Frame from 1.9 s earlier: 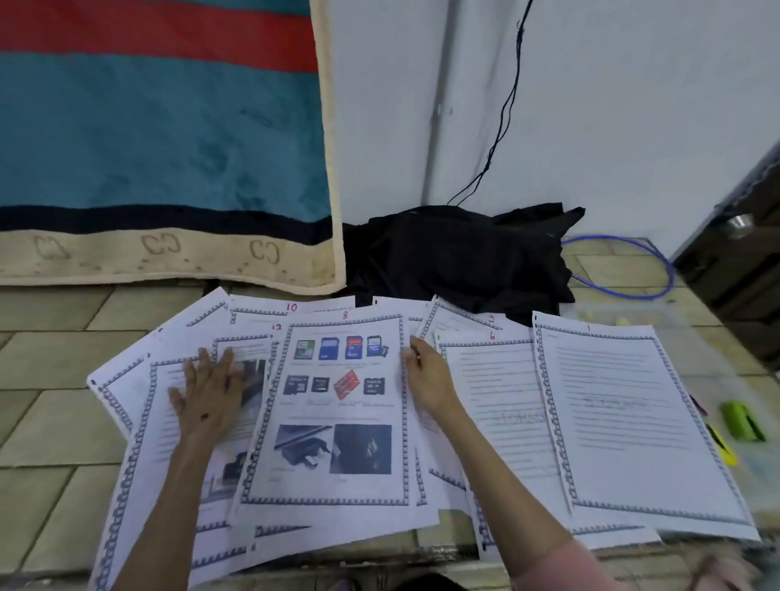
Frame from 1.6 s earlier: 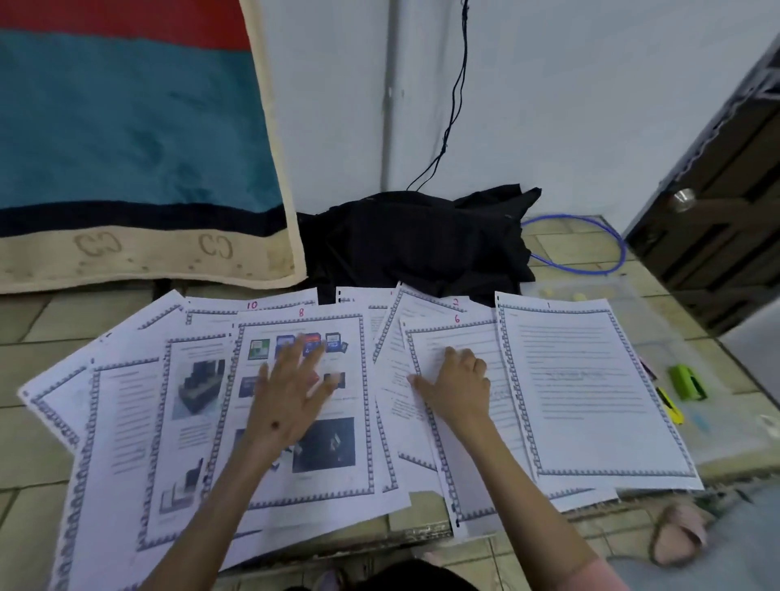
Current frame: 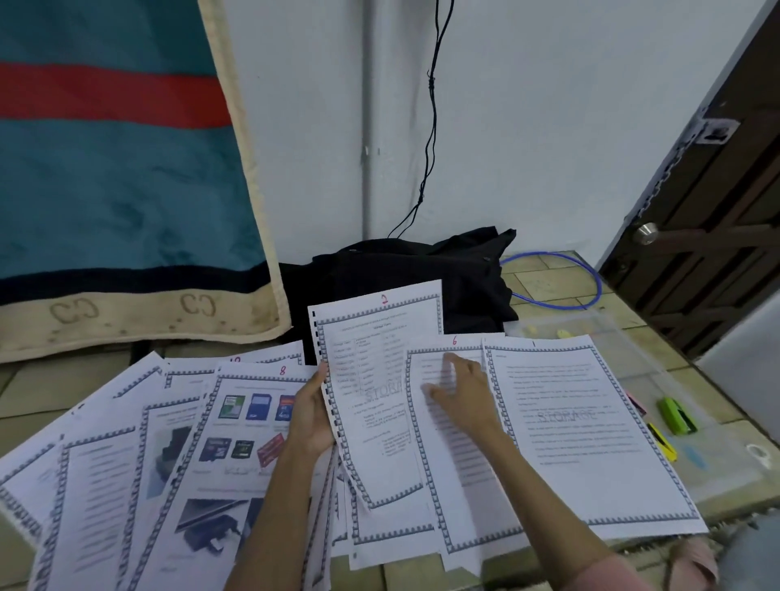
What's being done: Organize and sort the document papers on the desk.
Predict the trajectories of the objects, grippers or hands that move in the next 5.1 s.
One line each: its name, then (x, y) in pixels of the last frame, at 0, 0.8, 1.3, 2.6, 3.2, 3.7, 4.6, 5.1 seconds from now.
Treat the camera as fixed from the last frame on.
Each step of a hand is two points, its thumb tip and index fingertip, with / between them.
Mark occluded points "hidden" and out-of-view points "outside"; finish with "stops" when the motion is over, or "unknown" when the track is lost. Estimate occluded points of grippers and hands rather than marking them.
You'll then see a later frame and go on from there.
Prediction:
printed text page numbered 1: (579, 425) (579, 425) (579, 425) (569, 355) (409, 447) (489, 460) (487, 443) (485, 455)
printed text page numbered 2: (378, 384) (388, 396) (351, 341) (412, 463) (330, 462) (399, 463) (408, 438) (389, 420)
printed text page numbered 6: (469, 445) (469, 452) (470, 455) (546, 486) stops
left hand: (341, 364)/(361, 353) (361, 387)/(352, 375) (267, 311)/(253, 281) (339, 420)/(350, 423) (358, 413)/(355, 407) (364, 371)/(356, 373) (388, 367)/(401, 375) (371, 380)/(334, 329)
right hand: (425, 383)/(446, 355) (435, 391)/(436, 366) (437, 389)/(432, 372) (593, 275)/(585, 282) (452, 394)/(452, 393) (525, 435)/(522, 414) (500, 413)/(508, 388) (504, 424)/(508, 412)

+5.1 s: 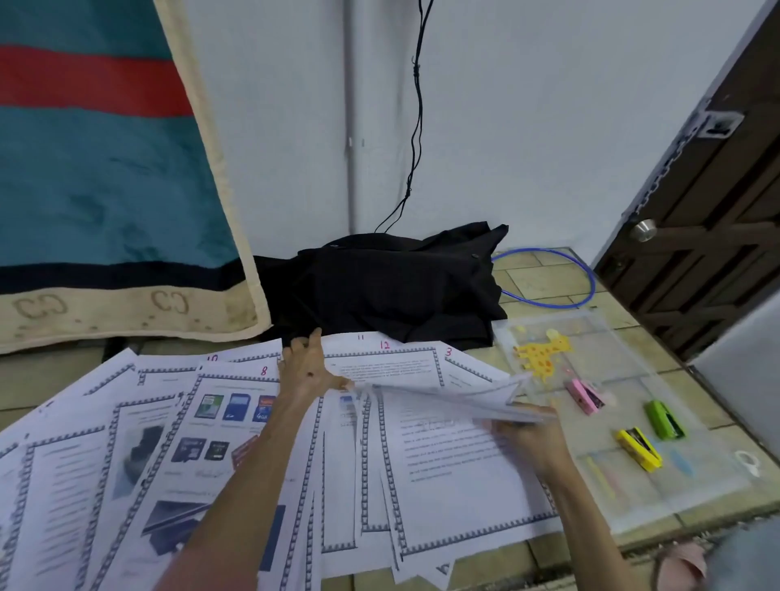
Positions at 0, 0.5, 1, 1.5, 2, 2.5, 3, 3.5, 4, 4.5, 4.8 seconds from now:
printed text page numbered 1: (463, 461) (422, 407) (430, 408) (413, 416) (391, 429) (400, 434) (406, 431) (394, 428) (413, 405) (403, 365) (416, 305)
printed text page numbered 2: (357, 423) (341, 406) (373, 348) (341, 349) (305, 350) (333, 351) (336, 345) (327, 348) hidden hidden hidden
printed text page numbered 3: (469, 369) hidden hidden hidden (503, 423) (538, 377) (529, 424) (534, 302) (500, 287) (479, 360) hidden
left hand: (352, 380)/(316, 327) (343, 382)/(335, 366) (361, 385)/(342, 367) (373, 382)/(362, 372) (341, 399)/(332, 376) (353, 403)/(346, 383) (359, 397)/(351, 378) (350, 392)/(349, 369) (366, 368)/(363, 355) (349, 344)/(334, 324) (364, 314)/(343, 290)
right hand: (486, 428)/(489, 416) (457, 398)/(463, 384) (464, 406)/(478, 387) (460, 393)/(466, 376) (494, 374)/(503, 372) (546, 336)/(536, 327) (503, 386)/(498, 384) (589, 296)/(589, 285) (545, 261)/(534, 260) (442, 369)/(439, 348) (451, 329)/(457, 308)

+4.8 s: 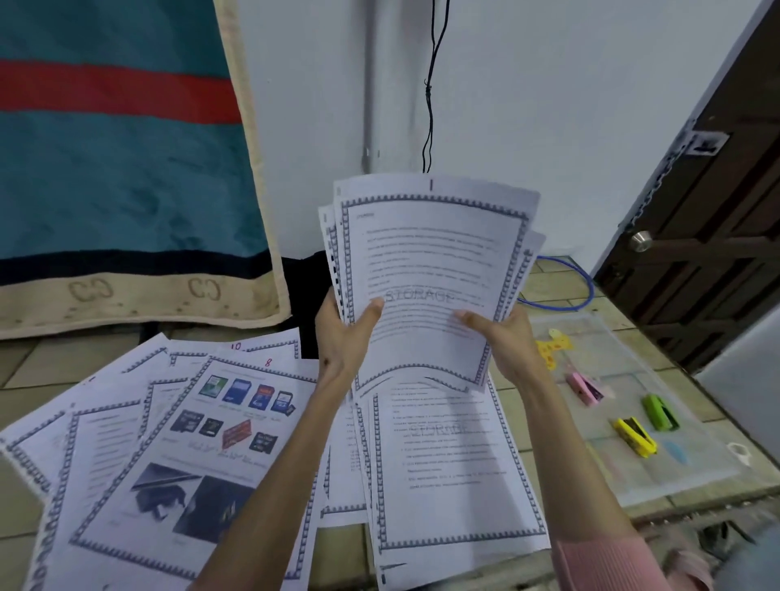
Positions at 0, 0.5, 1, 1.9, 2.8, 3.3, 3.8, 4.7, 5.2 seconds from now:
printed text page numbered 1: (427, 286) (507, 360) (467, 394) (454, 405) (429, 384) (428, 381) (426, 384) (413, 390) (408, 388)
memory card picture page numbered 8: (205, 457) (205, 457) (205, 457) (205, 457) (281, 452) (222, 464) stops
printed text page numbered 6: (451, 463) (451, 463) (378, 389) (363, 412) (458, 352) stops
picture page numbered 13: (162, 400) (162, 400) (162, 400) (162, 400) (162, 400) (181, 399) (166, 410) (200, 442) hidden
printed text page numbered 7: (95, 457) (95, 457) (95, 457) (95, 457) (95, 457) (95, 457) (95, 457) (95, 457) (39, 546)
left hand: (379, 298)/(361, 278) (354, 384)/(346, 376) (370, 351)/(357, 345) (356, 324)/(355, 334) (243, 395)/(235, 385) (205, 390)/(204, 391) (173, 388)/(168, 385) (271, 406)/(271, 364) (150, 386)/(108, 398)
right hand: (457, 314)/(462, 296) (518, 371)/(515, 369) (487, 402)/(486, 382) (476, 409)/(481, 397) (448, 372)/(453, 374) (450, 368)/(456, 373) (446, 371)/(449, 370) (435, 381)/(443, 381) (431, 380)/(440, 380)

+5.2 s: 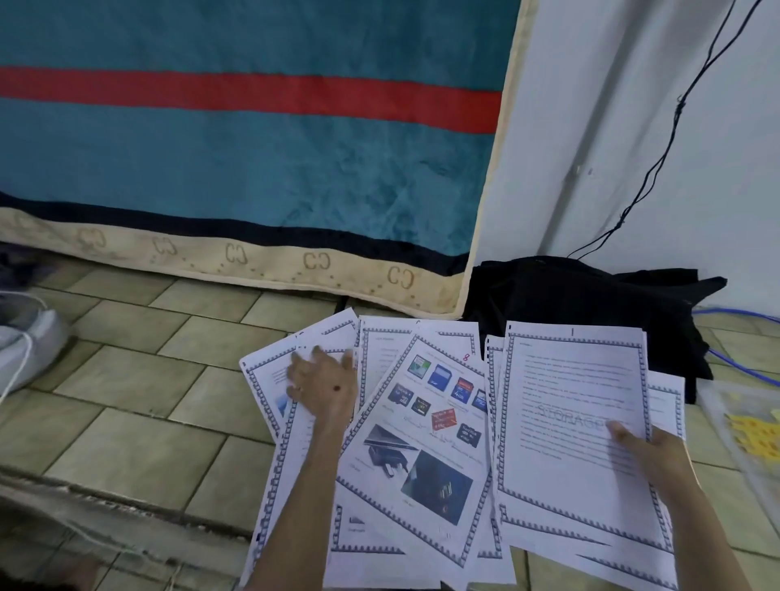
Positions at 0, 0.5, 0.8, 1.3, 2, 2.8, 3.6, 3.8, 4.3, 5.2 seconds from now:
printed text page numbered 1: (575, 424) (569, 423) (568, 422) (571, 425) (565, 421) (562, 421) (637, 375) (644, 342) (458, 400) (437, 413)
hard drive picture page numbered 4: hidden hidden (341, 336) (312, 361) (327, 360) (378, 312) (420, 428) (416, 425) (375, 406) hidden
printed text page numbered 5: hidden hidden hidden (311, 310) (340, 361) (340, 361) (340, 361) (340, 361) (340, 361) (299, 386)
printed text page numbered 7: (299, 457) (304, 454) (340, 395) (340, 395) (340, 395) hidden hidden hidden hidden hidden
picture page numbered 15: (271, 380) (271, 380) (271, 380) (275, 350) (262, 378) hidden (292, 409) stops
left hand: (350, 351)/(315, 351) (344, 364)/(342, 364) (323, 343)/(325, 358) (291, 360)/(274, 358) (307, 356)/(306, 363) (344, 189)/(344, 184) (382, 372)/(376, 363) (382, 363)/(369, 353) (373, 325)/(382, 353) (299, 370)/(261, 384)
right hand: (610, 424)/(616, 427) (601, 424)/(610, 425) (600, 424)/(608, 424) (602, 424)/(609, 424) (595, 424)/(601, 426) (599, 417)/(604, 420) (674, 402)/(670, 393) (674, 362)/(675, 356) (501, 399)/(501, 392) (467, 404)/(481, 400)

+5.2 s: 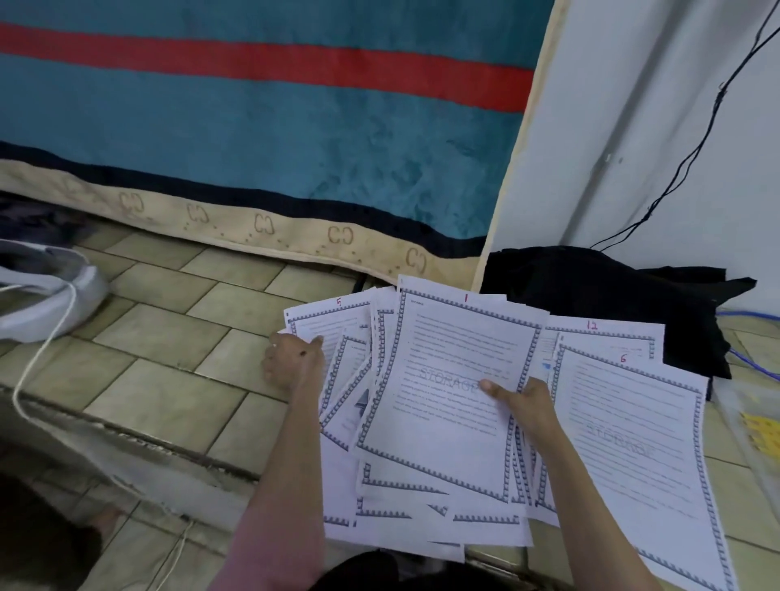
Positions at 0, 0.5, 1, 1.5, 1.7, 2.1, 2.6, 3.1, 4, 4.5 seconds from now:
printed text page numbered 1: (448, 388) (442, 380) (465, 338) (502, 302) (491, 297) (475, 305) (477, 318) (470, 325) stops
printed text page numbered 5: (323, 335) (320, 300) (395, 269) (484, 208) (472, 213) hidden hidden hidden hidden hidden
left hand: (318, 338)/(282, 348) (298, 228)/(298, 229) (361, 205)/(377, 222) (442, 270)/(436, 252) (440, 265)/(413, 238) (435, 291)/(424, 271) (442, 297)/(431, 283) (439, 313)/(426, 295) (435, 332)/(426, 317) (437, 333)/(424, 315)
right hand: (479, 381)/(492, 379) (473, 373)/(481, 363) (511, 350)/(493, 334) (531, 322)/(546, 302) (528, 326)/(547, 300) (503, 327)/(519, 309) (501, 341)/(514, 324) (493, 357)/(504, 335) (492, 363)/(513, 342) (491, 364)/(511, 346)

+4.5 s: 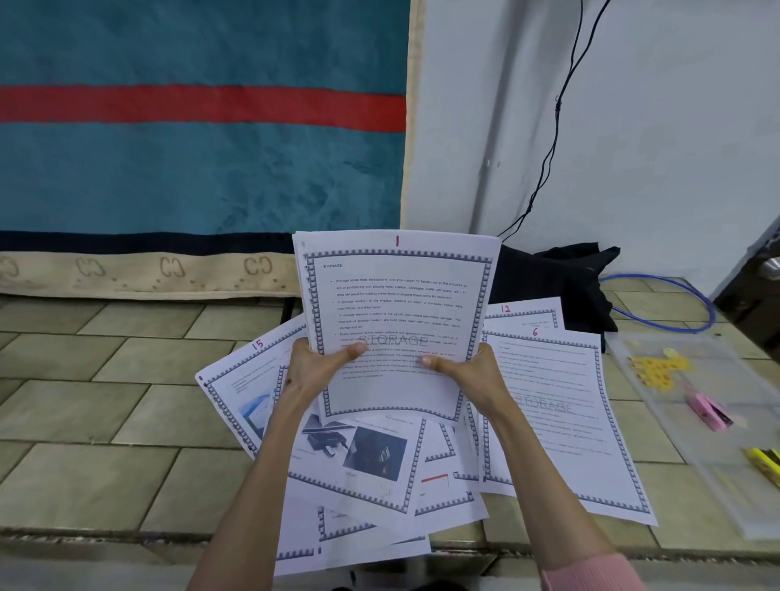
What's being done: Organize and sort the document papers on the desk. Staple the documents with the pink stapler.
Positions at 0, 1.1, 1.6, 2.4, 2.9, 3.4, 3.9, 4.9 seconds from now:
printed text page numbered 1: (394, 327) (585, 340) (591, 336) (599, 335) (607, 340) (607, 340) (608, 342) (586, 351)
pink stapler: (708, 411) (708, 411) (736, 373) outside (590, 215) (610, 214) (585, 217) (562, 222)
left hand: (366, 343)/(351, 329) (561, 301)/(553, 294) (569, 297)/(560, 288) (573, 296)/(570, 289) (578, 296)/(574, 290) (580, 299)/(577, 295) (584, 298)/(571, 297) (569, 304)/(550, 294)
right hand: (420, 361)/(435, 341) (607, 380)/(631, 355) (721, 397)/(715, 383) (772, 305)/(779, 309) (587, 233)/(587, 199) (606, 228)/(605, 197) (580, 224)/(577, 204) (556, 227)/(558, 205)

